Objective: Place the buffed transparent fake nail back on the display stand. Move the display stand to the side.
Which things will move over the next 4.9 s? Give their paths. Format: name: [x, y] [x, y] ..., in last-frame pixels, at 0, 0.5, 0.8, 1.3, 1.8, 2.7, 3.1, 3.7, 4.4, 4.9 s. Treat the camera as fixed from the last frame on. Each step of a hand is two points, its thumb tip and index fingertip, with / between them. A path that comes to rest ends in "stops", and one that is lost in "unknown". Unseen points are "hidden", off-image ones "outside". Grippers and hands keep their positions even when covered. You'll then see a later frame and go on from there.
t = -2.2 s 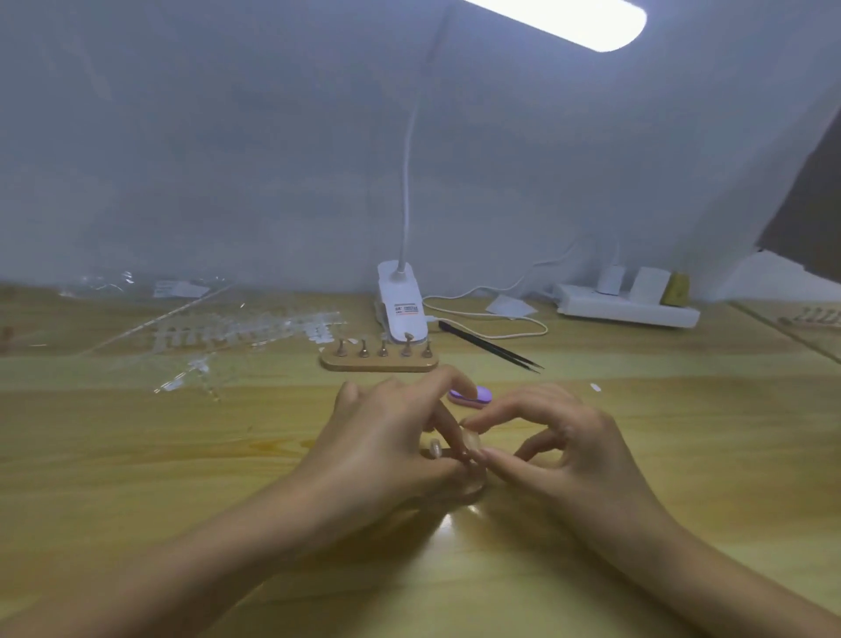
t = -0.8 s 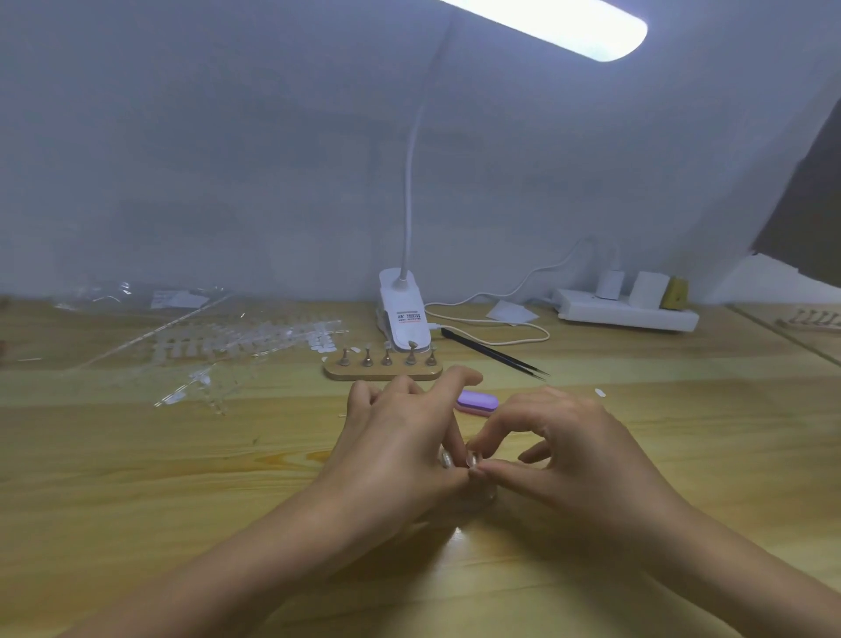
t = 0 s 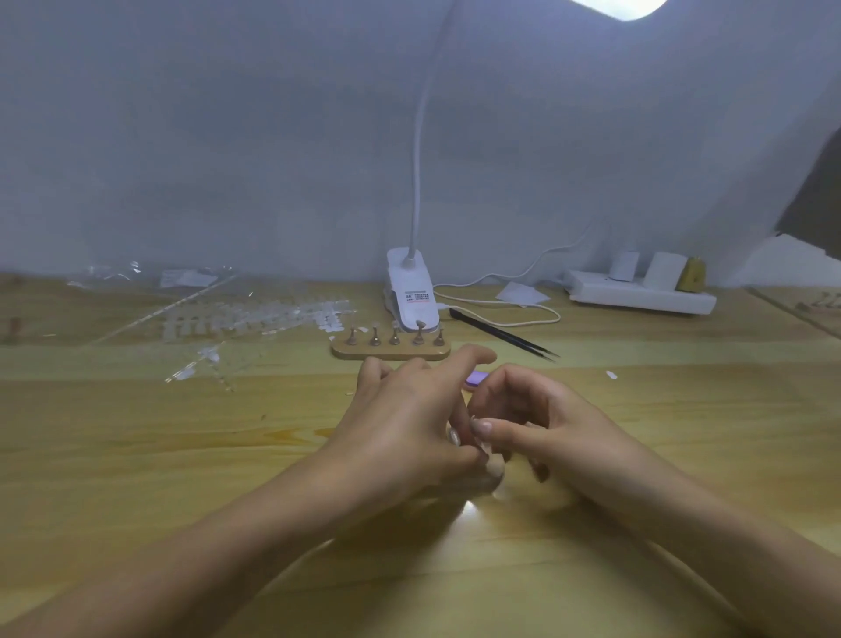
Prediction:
wooden five-peg nail display stand: [453, 474] [414, 473] [413, 469] [410, 468] [411, 464] [601, 382] [623, 361] [824, 332] outside outside
transparent fake nail: [484, 446] [479, 439] [488, 448] [487, 451] [487, 448] [638, 347] [648, 326] hidden hidden hidden
left hand: [492, 435]/[508, 341] [382, 487]/[419, 324] [376, 489]/[383, 341] [374, 495]/[383, 355] [385, 518]/[379, 346] [539, 429]/[541, 298] [573, 428]/[620, 302] [651, 407]/[653, 364] [640, 409]/[620, 430] [652, 385]/[652, 423]
right hand: [469, 424]/[478, 416] [468, 489]/[457, 376] [473, 490]/[456, 368] [476, 488]/[455, 373] [474, 491]/[456, 364] [644, 395]/[638, 346] [655, 366]/[671, 346] [829, 346]/[828, 340] [838, 341]/[823, 340] [795, 357]/[775, 337]

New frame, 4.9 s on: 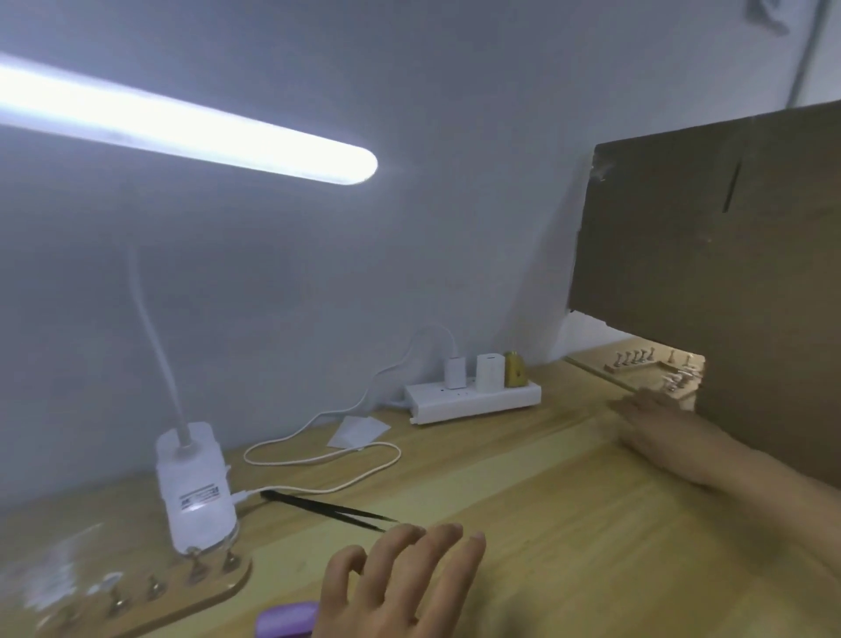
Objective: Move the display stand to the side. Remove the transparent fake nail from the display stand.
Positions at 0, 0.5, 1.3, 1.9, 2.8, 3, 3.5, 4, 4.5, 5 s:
wooden five-peg nail display stand: [142, 597] [142, 597] outside outside outside stops
clear strip of fake nail tips: hidden hidden hidden hidden outside outside outside outside [176, 601] outside
left hand: [474, 590]/[499, 609] outside outside outside outside/[137, 602] outside/[91, 628] outside outside outside outside
right hand: [616, 432]/[597, 413] [244, 635]/[212, 563] outside/[138, 568] outside outside/[163, 612] [184, 635]/[187, 610] outside [217, 603]/[217, 581] [229, 577]/[230, 563] [199, 627]/[214, 590]

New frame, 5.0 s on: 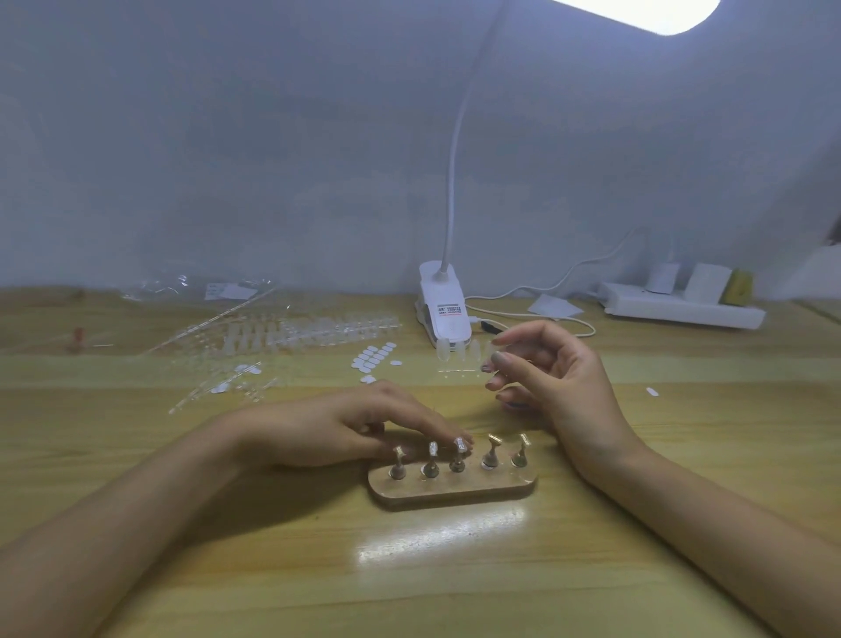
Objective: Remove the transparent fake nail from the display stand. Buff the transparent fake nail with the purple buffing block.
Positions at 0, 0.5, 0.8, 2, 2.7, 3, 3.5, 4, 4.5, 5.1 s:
purple buffing block: [523, 401] [523, 401] [523, 401] [523, 401] [499, 377] [472, 376] [462, 399] [481, 397] [459, 386] [449, 417]
clear strip of fake nail tips: [464, 359] [444, 385] [451, 396] [443, 422] [452, 395] [436, 384] [434, 385] [434, 385] hidden hidden
transparent fake nail: hidden hidden hidden hidden hidden hidden hidden [420, 448] [440, 390] [442, 389]
left hand: [407, 441]/[462, 435] [421, 375]/[413, 367] [421, 387]/[409, 383] [406, 360]/[397, 367] [434, 400]/[418, 395] [418, 375]/[408, 377] [417, 395]/[409, 395] [425, 449]/[420, 441] [438, 393]/[431, 395] [443, 390]/[433, 393]
right hand: [496, 356]/[497, 345] [471, 380]/[479, 365] [467, 388]/[471, 371] [489, 355]/[482, 348] [489, 386]/[487, 374] [469, 381]/[464, 372] [471, 401]/[459, 396] [475, 414]/[466, 381] [455, 392]/[461, 377] [449, 413]/[467, 393]

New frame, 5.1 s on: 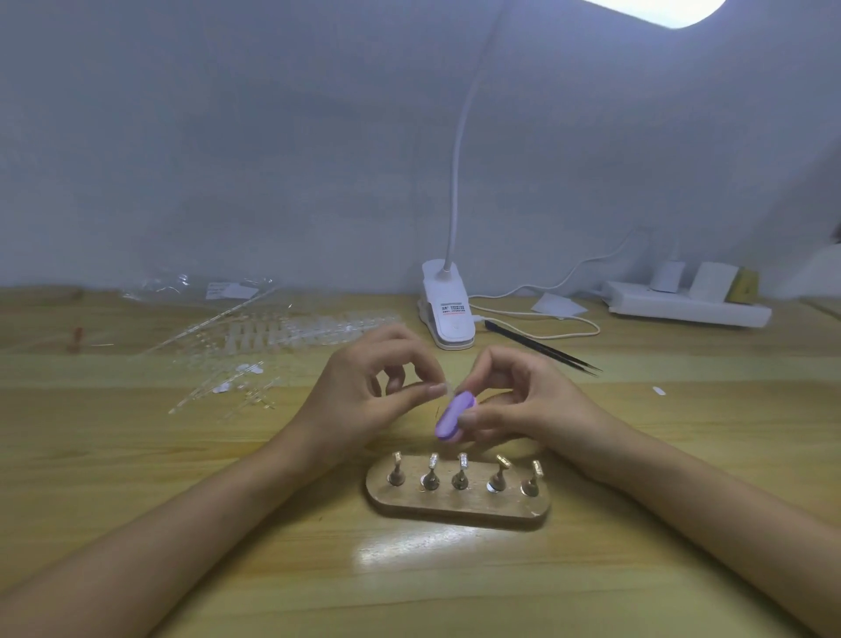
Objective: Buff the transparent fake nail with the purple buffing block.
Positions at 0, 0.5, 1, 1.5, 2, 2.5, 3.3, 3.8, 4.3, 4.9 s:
purple buffing block: [456, 416] [452, 417] [454, 412] [457, 402] [467, 390] [464, 394] [453, 423] [455, 418] [464, 395] [461, 395]
right hand: [455, 412]/[472, 392] [455, 414]/[473, 394] [455, 412]/[473, 394] [458, 404]/[475, 387] [462, 396]/[477, 381] [462, 400]/[478, 384] [455, 416]/[469, 395] [458, 417]/[474, 395] [464, 394]/[478, 384] [463, 397]/[478, 383]

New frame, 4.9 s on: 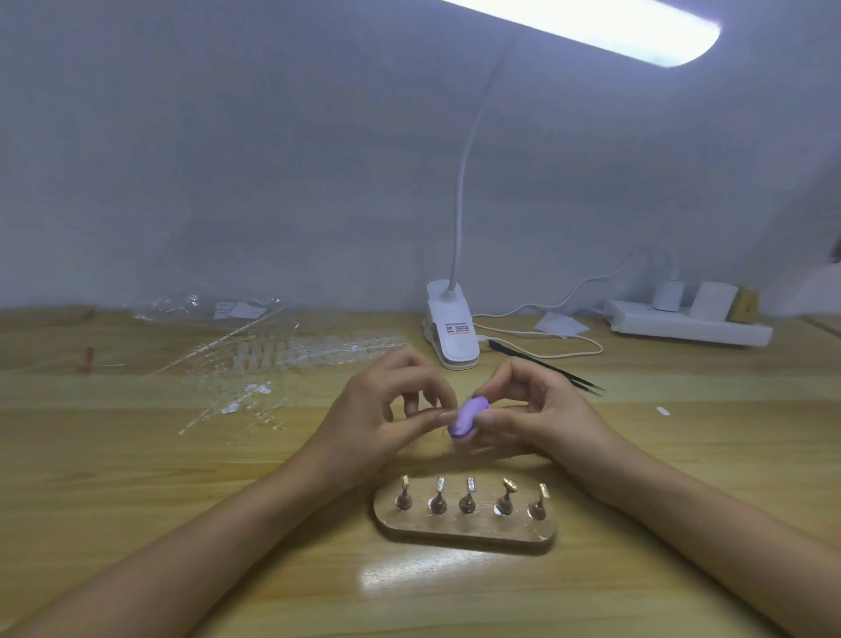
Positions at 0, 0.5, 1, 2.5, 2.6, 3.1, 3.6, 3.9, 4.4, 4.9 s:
purple buffing block: [468, 417] [467, 419] [471, 415] [457, 447] [471, 412] [474, 409] [467, 418] [469, 418] [477, 398] [471, 409]
right hand: [469, 419]/[484, 404] [467, 424]/[475, 407] [470, 426]/[480, 406] [463, 440]/[474, 423] [473, 416]/[486, 404] [472, 417]/[486, 404] [473, 415]/[486, 403] [476, 414]/[485, 404] [477, 406]/[491, 398] [474, 406]/[486, 398]

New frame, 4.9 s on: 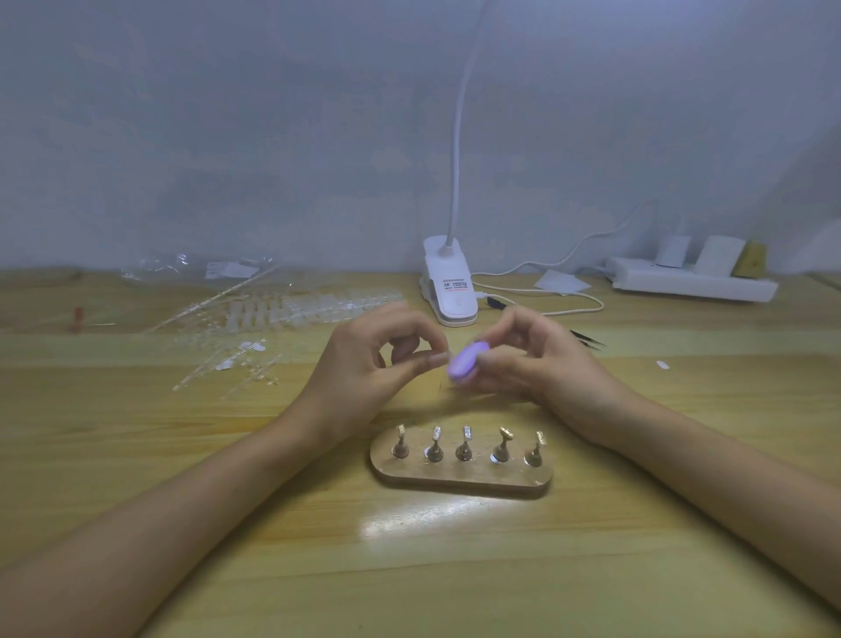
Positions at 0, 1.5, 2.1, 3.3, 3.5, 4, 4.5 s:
purple buffing block: [468, 362] [451, 385] [472, 351] [462, 368] [469, 356] [464, 364] [457, 371]
right hand: [471, 358]/[483, 351] [463, 374]/[473, 362] [477, 348]/[486, 345] [467, 358]/[476, 353] [469, 353]/[480, 350] [470, 355]/[476, 348] [465, 360]/[468, 355]

